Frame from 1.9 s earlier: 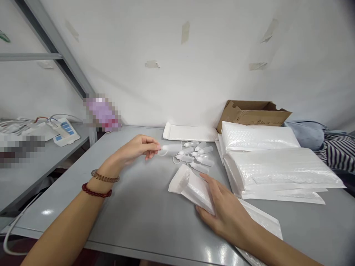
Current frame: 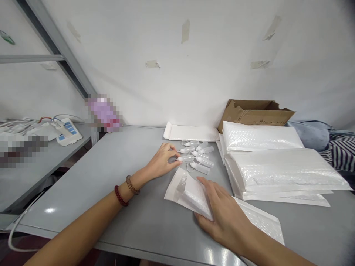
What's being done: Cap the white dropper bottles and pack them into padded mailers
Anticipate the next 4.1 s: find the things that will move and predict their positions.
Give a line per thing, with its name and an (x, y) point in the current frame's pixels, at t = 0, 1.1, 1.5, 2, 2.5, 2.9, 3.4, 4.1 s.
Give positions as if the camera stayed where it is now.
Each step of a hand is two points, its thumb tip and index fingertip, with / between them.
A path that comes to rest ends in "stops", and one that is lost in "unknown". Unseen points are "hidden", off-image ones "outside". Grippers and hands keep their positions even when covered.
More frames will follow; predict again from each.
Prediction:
white dropper bottle: (188, 150) (188, 150) (188, 150) (188, 150) (188, 150) (167, 167) hidden hidden
left hand: (181, 162)/(181, 160) (177, 190)/(172, 195) (178, 202)/(174, 206) (181, 207)/(186, 208) (183, 155)/(184, 152) (161, 167)/(158, 171) (175, 199)/(171, 204) (174, 205)/(169, 203)
right hand: (203, 210)/(195, 181) (203, 211)/(196, 180) (203, 217)/(194, 182) (208, 217)/(195, 181) (205, 222)/(192, 187) (204, 218)/(194, 184) (203, 216)/(193, 184) (204, 223)/(190, 186)

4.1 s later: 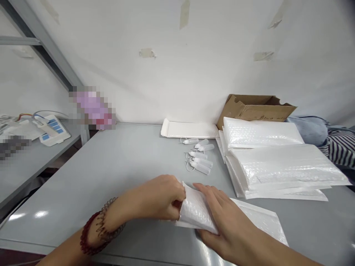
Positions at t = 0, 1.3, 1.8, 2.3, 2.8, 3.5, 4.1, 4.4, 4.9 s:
white padded mailer: (231, 219) (230, 217) (223, 222) (216, 227) (221, 219) (229, 221) (231, 222) (233, 226) outside
left hand: (175, 209)/(169, 207) (188, 156)/(191, 154) (187, 159)/(191, 159) (190, 167)/(196, 185) (173, 193)/(164, 201) (182, 202)/(179, 205) (182, 178)/(174, 181) (166, 187)/(177, 183) (232, 218)/(225, 236)
right hand: (207, 226)/(191, 187) (211, 223)/(199, 183) unknown

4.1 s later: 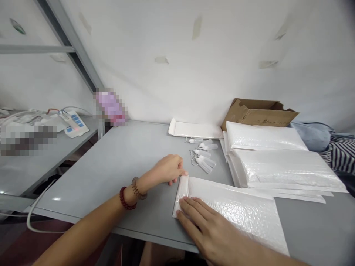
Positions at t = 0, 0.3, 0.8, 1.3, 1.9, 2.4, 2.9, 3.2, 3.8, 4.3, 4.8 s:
white padded mailer: (229, 211) (231, 214) outside (308, 157) (288, 161) stops
white padded mailer: (196, 130) (196, 130) (196, 130) (196, 130) (196, 130) (196, 129) (196, 129) (176, 117) (190, 192) (230, 209) (231, 209)
left hand: (186, 171)/(179, 173) (172, 177)/(181, 174) (228, 198)/(221, 212) (255, 160)/(250, 175) (241, 155)/(234, 163) (176, 125)/(173, 121) (179, 124)/(175, 122) (152, 109)/(150, 108) (174, 145)/(166, 147) (190, 184)/(184, 185) (191, 191)/(194, 181)
right hand: (189, 230)/(176, 213) (180, 227)/(171, 208) (261, 221)/(238, 215) (257, 140)/(250, 144) (266, 141)/(267, 147) (275, 138)/(274, 142) (270, 140)/(270, 145) (269, 149)/(271, 151) (230, 243)/(218, 224) (207, 230)/(206, 181) (216, 218)/(206, 179)

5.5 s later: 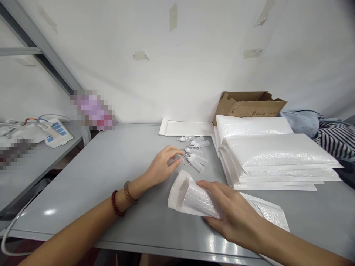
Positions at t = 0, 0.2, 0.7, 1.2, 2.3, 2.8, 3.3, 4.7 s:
white dropper bottle: (196, 164) (196, 164) (178, 157) (176, 185) hidden hidden hidden hidden
left hand: (181, 159)/(184, 157) (190, 171)/(197, 163) (181, 161)/(182, 158) (179, 193)/(162, 190) (183, 191)/(184, 204) (183, 204)/(193, 208) (188, 167)/(195, 157) (181, 199)/(180, 211)

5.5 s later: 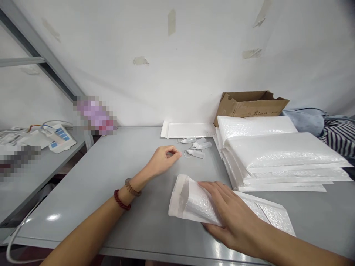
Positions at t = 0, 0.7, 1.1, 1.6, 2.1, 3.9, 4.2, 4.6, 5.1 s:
white padded mailer: (233, 211) (233, 210) (233, 210) (232, 210) (234, 211) (243, 216) (242, 220) (238, 218) (245, 222)
white dropper bottle: (196, 154) (181, 154) (175, 185) (186, 189) hidden hidden hidden hidden hidden
left hand: (182, 154)/(180, 160) (177, 153)/(174, 161) (176, 167)/(160, 183) (190, 185)/(183, 212) (187, 195)/(186, 209) (189, 210)/(194, 211) unknown
right hand: (213, 217)/(196, 188) (213, 218)/(196, 189) (212, 217)/(197, 188) (212, 215)/(197, 187) (210, 213)/(198, 183) (208, 218)/(194, 187) (213, 216)/(202, 184) (210, 215)/(205, 219) (209, 212)/(198, 199)

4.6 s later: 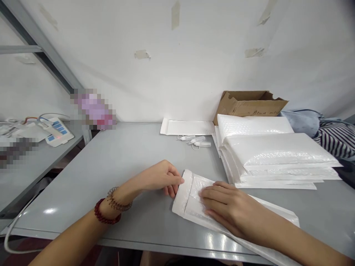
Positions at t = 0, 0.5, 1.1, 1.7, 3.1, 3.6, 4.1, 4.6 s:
white padded mailer: (234, 211) (241, 217) (241, 220) (243, 219) (258, 226) (344, 135) (280, 122) (276, 122)
left hand: (185, 181)/(181, 189) (196, 192)/(196, 196) (198, 226)/(177, 211) (199, 208)/(182, 203) (201, 204)/(210, 206) (229, 133)/(224, 144) (235, 117)/(230, 122) (194, 120)/(192, 120)
right hand: (208, 209)/(202, 212) (207, 206)/(196, 194) (199, 217)/(191, 182) (199, 222)/(193, 179) (210, 234)/(200, 169) (346, 120)/(327, 112) (297, 129)/(301, 119) (301, 128)/(298, 123)

